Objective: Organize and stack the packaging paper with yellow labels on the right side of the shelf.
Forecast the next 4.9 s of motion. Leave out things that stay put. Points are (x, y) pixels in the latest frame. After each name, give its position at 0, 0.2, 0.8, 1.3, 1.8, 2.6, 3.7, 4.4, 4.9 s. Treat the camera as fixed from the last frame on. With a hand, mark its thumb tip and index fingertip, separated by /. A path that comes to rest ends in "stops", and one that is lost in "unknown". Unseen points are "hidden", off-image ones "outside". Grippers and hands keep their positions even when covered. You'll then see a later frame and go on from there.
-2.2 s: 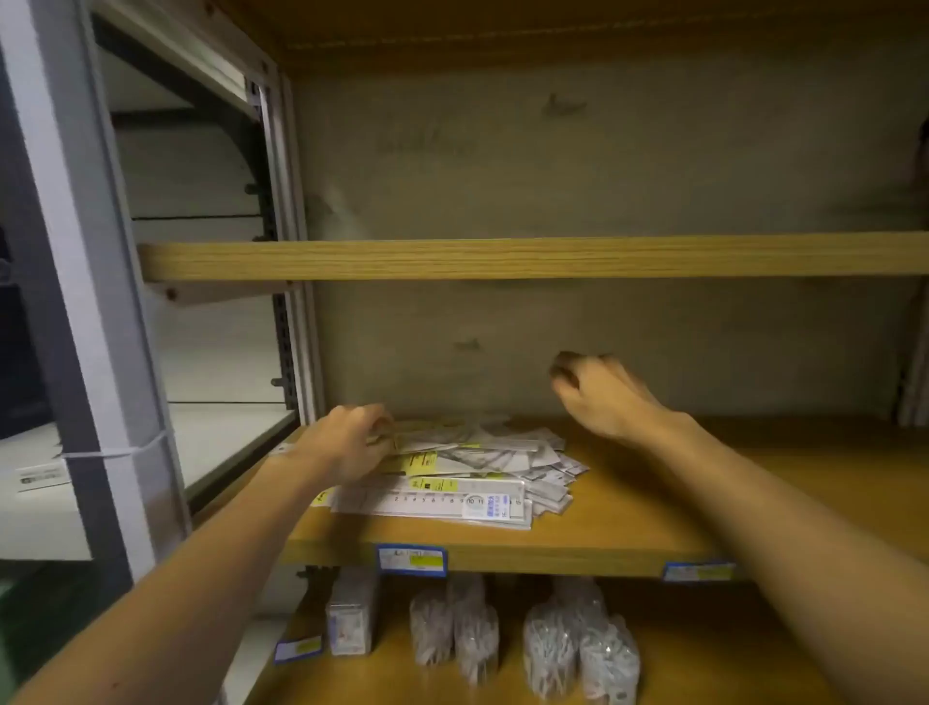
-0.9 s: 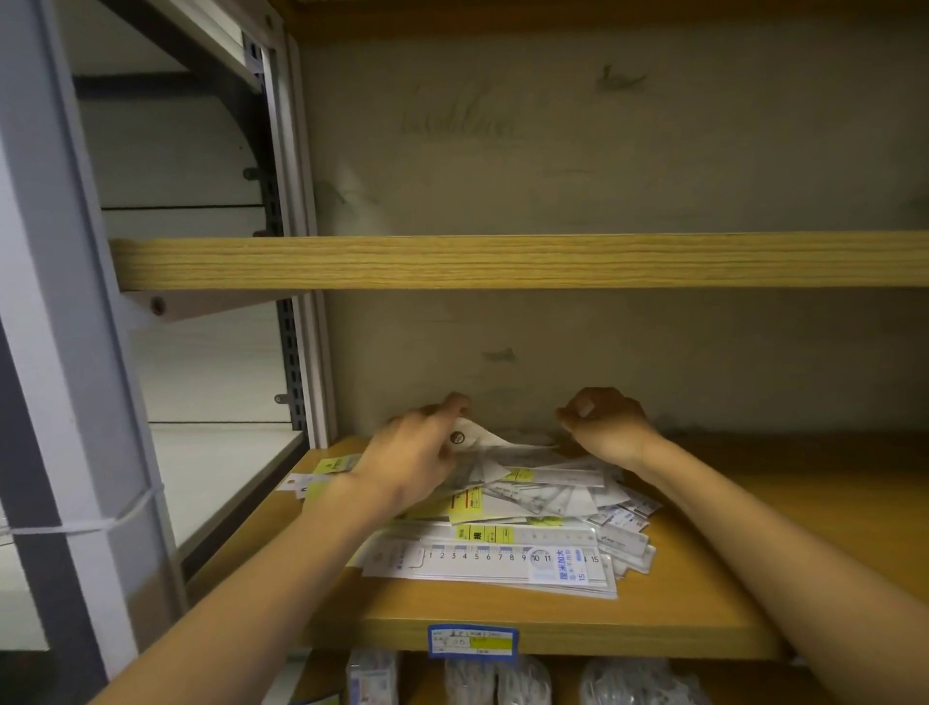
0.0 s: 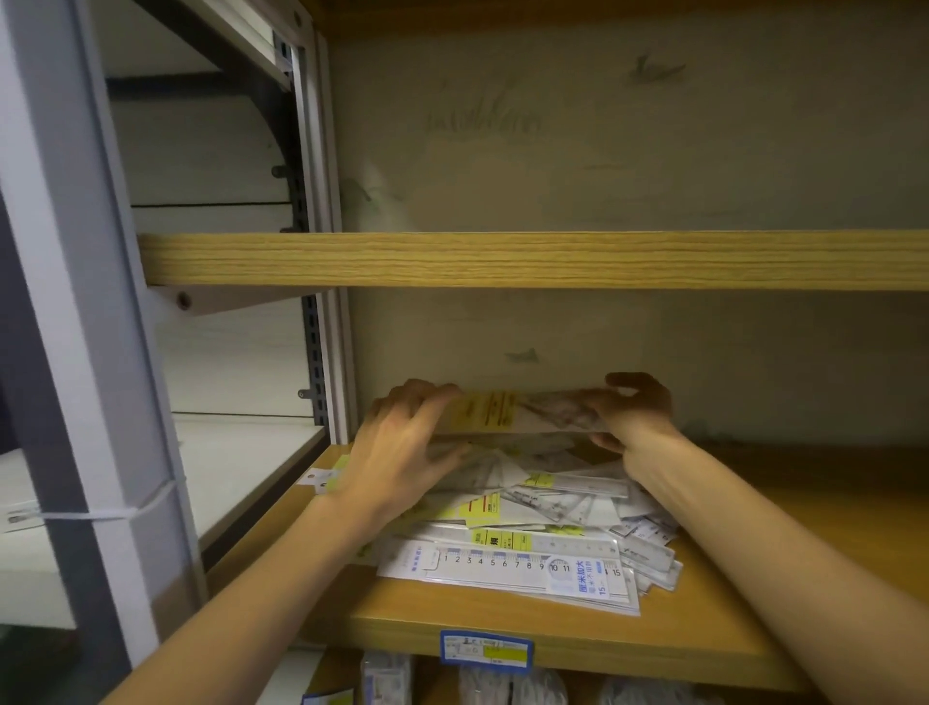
clear packet with yellow label: (525, 413) (534, 407) (526, 407) (552, 421) (648, 402) (759, 417) outside outside outside
clear packet with yellow label: hidden (470, 470) (452, 469) (464, 459) (580, 453) (678, 472) outside outside outside
left hand: (467, 450)/(456, 396) (479, 470)/(455, 442) (457, 481)/(473, 455) (467, 464)/(465, 467) (556, 472)/(581, 466) (678, 488)/(694, 483) outside outside outside
right hand: (588, 397)/(605, 379) (587, 391)/(609, 377) (581, 394)/(605, 382) (618, 418)/(642, 393) (708, 392)/(738, 382) (837, 402)/(856, 388) outside outside outside

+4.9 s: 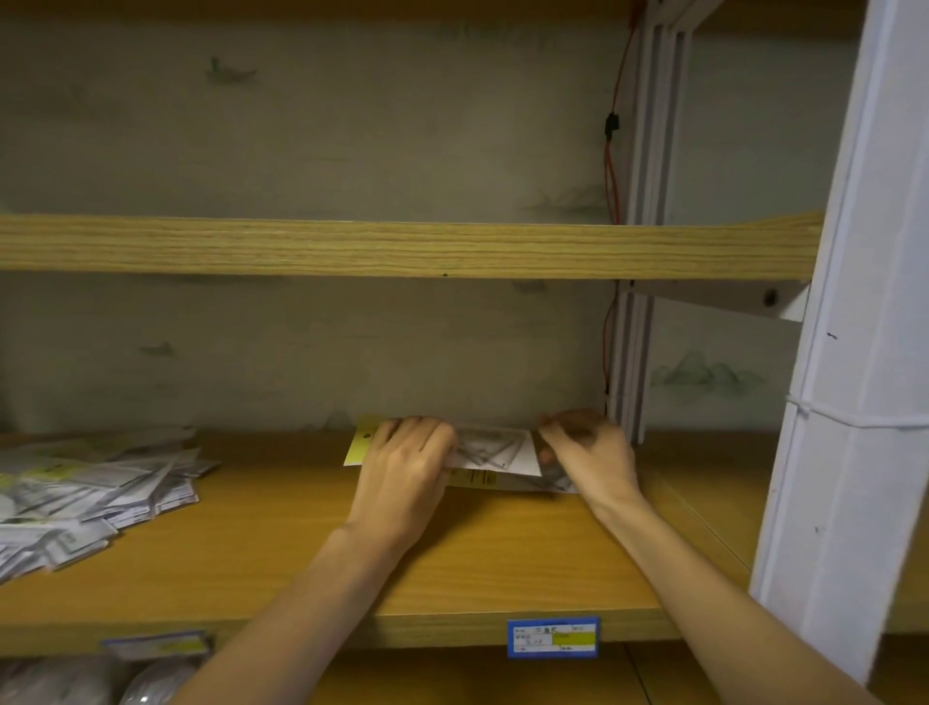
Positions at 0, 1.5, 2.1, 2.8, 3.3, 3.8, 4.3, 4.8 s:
clear packet with yellow label: (447, 446) (521, 472) (503, 471) stops
left hand: (432, 458)/(440, 454) (436, 457)/(440, 444) (329, 450)/(327, 435) (202, 462)/(197, 453) (47, 457)/(58, 449) outside/(11, 484) outside outside/(3, 443)
right hand: (539, 414)/(544, 425) (581, 427)/(579, 422) (470, 377)/(478, 389) (320, 390)/(318, 394) (158, 391)/(154, 405) (61, 400)/(57, 413) (100, 385)/(103, 392) (116, 388)/(120, 397)

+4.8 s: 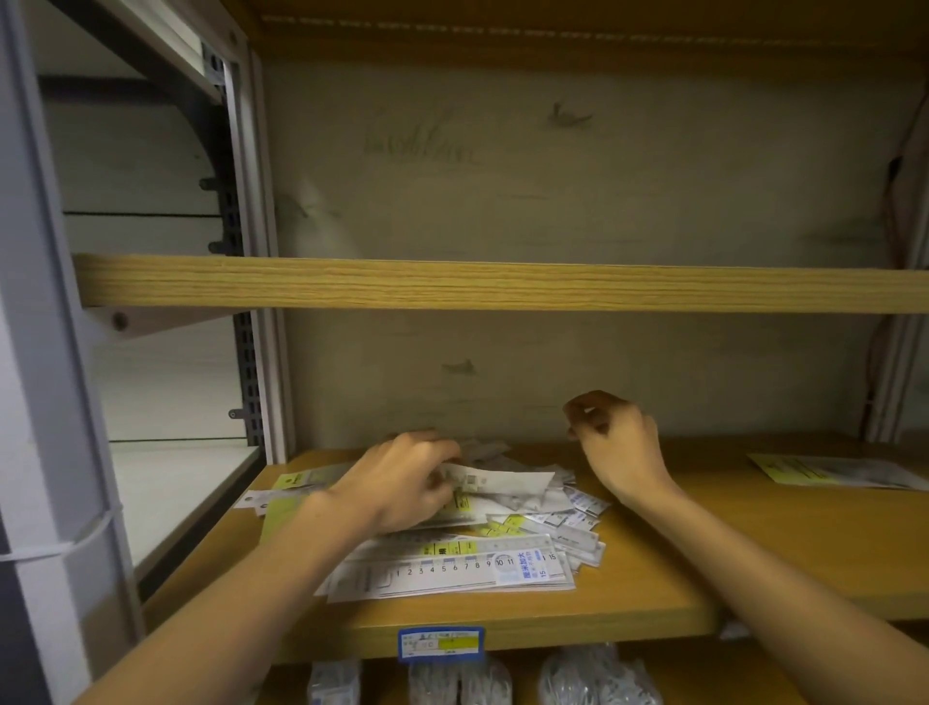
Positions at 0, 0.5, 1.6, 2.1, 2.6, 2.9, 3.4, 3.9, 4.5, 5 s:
clear packet with yellow label: (464, 480) (473, 439) (495, 432) (504, 436) (515, 432) (522, 437) (526, 429) (462, 428) (569, 438) (792, 466)
clear packet with yellow label: hidden hidden hidden hidden (459, 508) (461, 502) (482, 473) (420, 474) (473, 476) (581, 495)
left hand: (449, 475)/(461, 458) (453, 432)/(447, 424) (500, 506)/(488, 480) (508, 517)/(497, 484) (507, 490)/(496, 486) (517, 496)/(503, 494) (479, 470)/(500, 435) (428, 487)/(427, 480) (474, 506)/(479, 488) (584, 537)/(599, 514)
right hand: (570, 405)/(563, 414) (544, 394)/(547, 435) (548, 430)/(553, 418) (557, 434)/(561, 423) (567, 431)/(571, 419) (572, 436)/(576, 426) (572, 435)/(576, 431) (531, 443)/(539, 419) (598, 435)/(621, 411) (700, 449)/(720, 430)

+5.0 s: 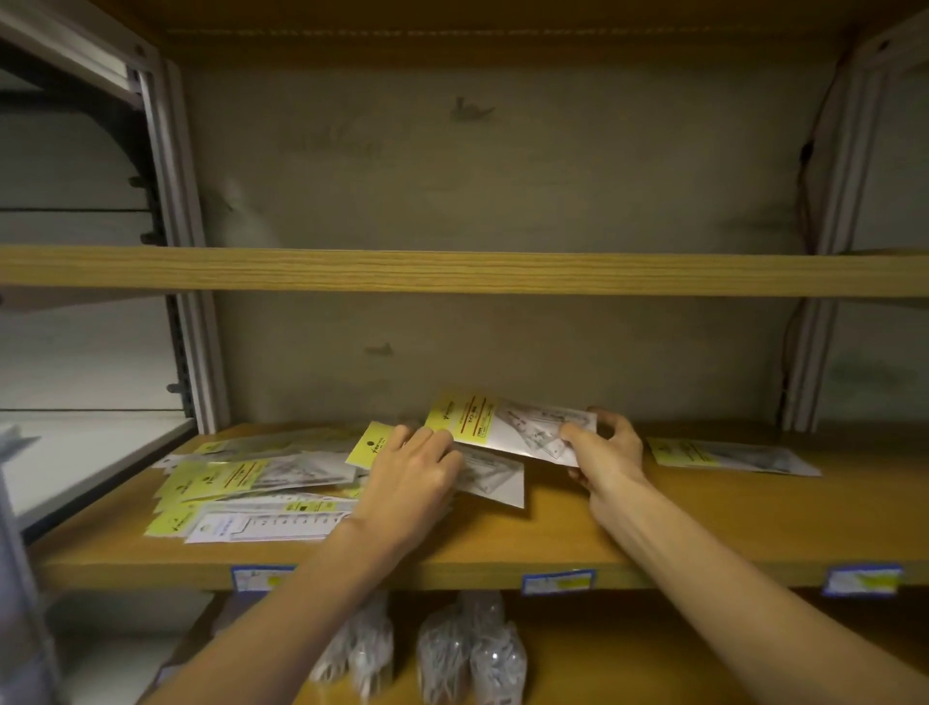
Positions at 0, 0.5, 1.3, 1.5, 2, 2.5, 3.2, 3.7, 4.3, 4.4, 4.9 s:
clear packet with yellow label: (511, 427) (558, 432) (825, 420) (857, 426) (846, 437) (851, 452) outside outside outside outside hidden
clear packet with yellow label: (438, 464) (481, 467) (643, 459) (663, 456) (681, 439) (682, 442) (701, 442) (737, 420) (729, 445) stops
left hand: (437, 501)/(443, 480) (481, 483)/(486, 479) (648, 477)/(662, 468) (666, 472)/(682, 462) (698, 435)/(687, 442) (694, 442)/(689, 444) (699, 450)/(704, 439) (685, 445)/(687, 427) (675, 440)/(677, 426) stops
right hand: (557, 426)/(585, 410) (603, 424)/(630, 413) (802, 417)/(826, 406) (829, 420)/(849, 409) (776, 426)/(797, 419) (778, 426)/(783, 426) (764, 426)/(769, 414) (810, 419)/(805, 409) (793, 412)/(786, 414) (789, 413)/(784, 415) (787, 432)/(788, 417)

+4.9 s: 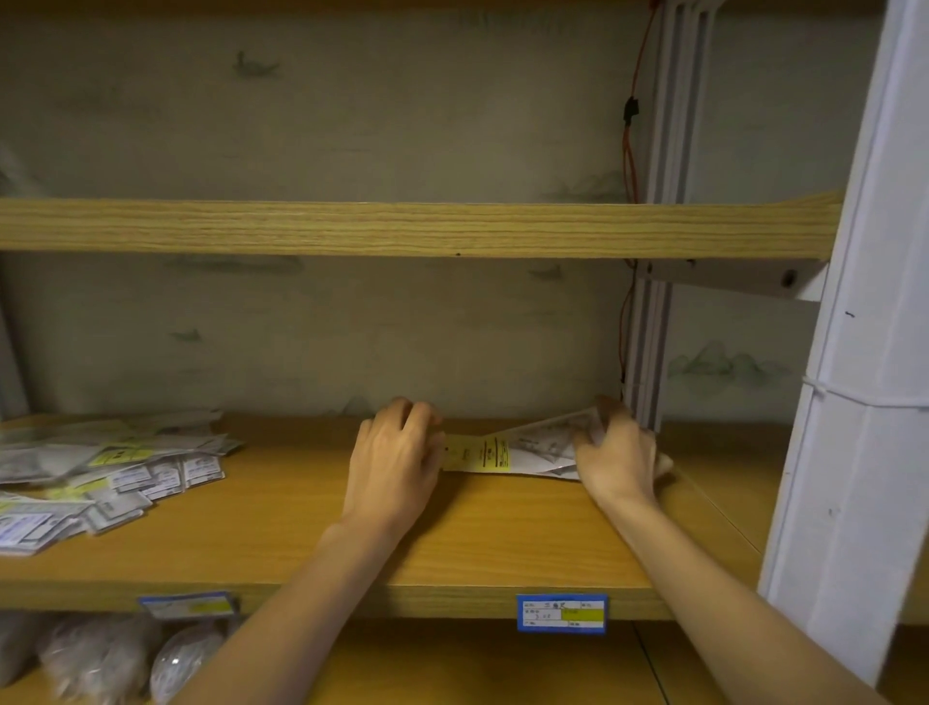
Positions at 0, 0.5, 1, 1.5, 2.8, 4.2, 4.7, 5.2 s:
clear packet with yellow label: hidden hidden hidden outside outside (23, 388) (35, 396) (64, 398)
left hand: (432, 440)/(431, 423) (438, 445)/(434, 429) (413, 425)/(397, 419) (254, 433)/(252, 435) outside outside outside/(7, 452) outside
right hand: (581, 431)/(591, 414) (578, 427)/(594, 407) (535, 384)/(541, 360) (393, 377)/(395, 392) (69, 381)/(75, 421) (151, 395)/(165, 391) (161, 397)/(176, 389) (184, 405)/(204, 403)

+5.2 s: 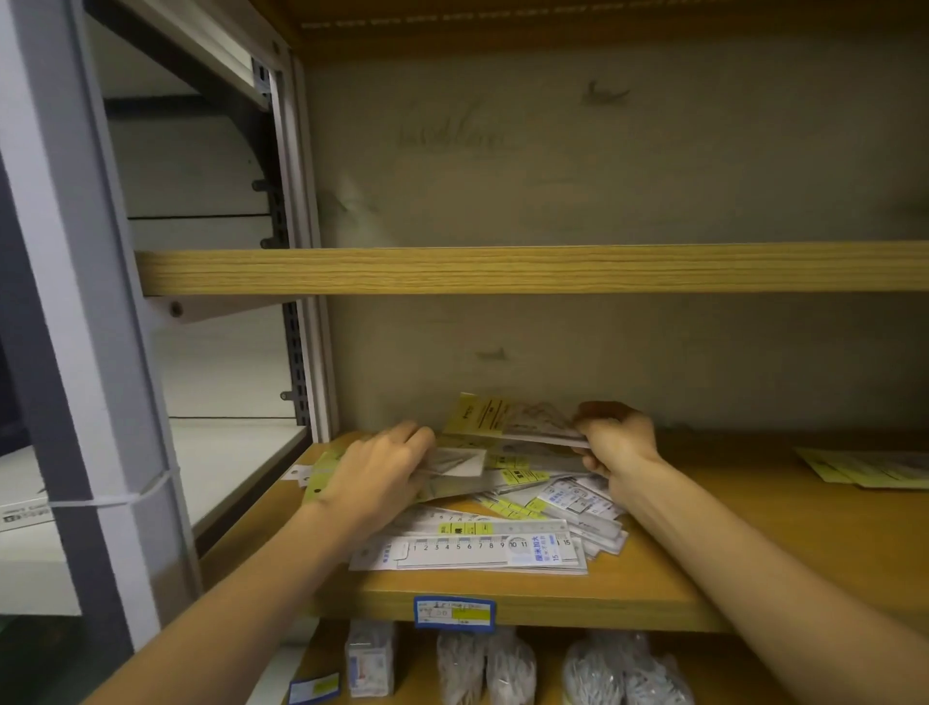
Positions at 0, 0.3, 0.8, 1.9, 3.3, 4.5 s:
clear packet with yellow label: (518, 422) (542, 410) (550, 405) (703, 400) outside outside
clear packet with yellow label: (399, 467) (428, 449) (437, 448) (588, 453) (833, 441) outside
left hand: (424, 464)/(427, 450) (437, 468)/(443, 463) (451, 452)/(455, 460) (589, 468)/(610, 461) (822, 454)/(841, 437) (910, 452)/(915, 457)
right hand: (577, 425)/(582, 423) (595, 417)/(600, 404) (604, 411)/(610, 397) (733, 400)/(755, 387) outside outside

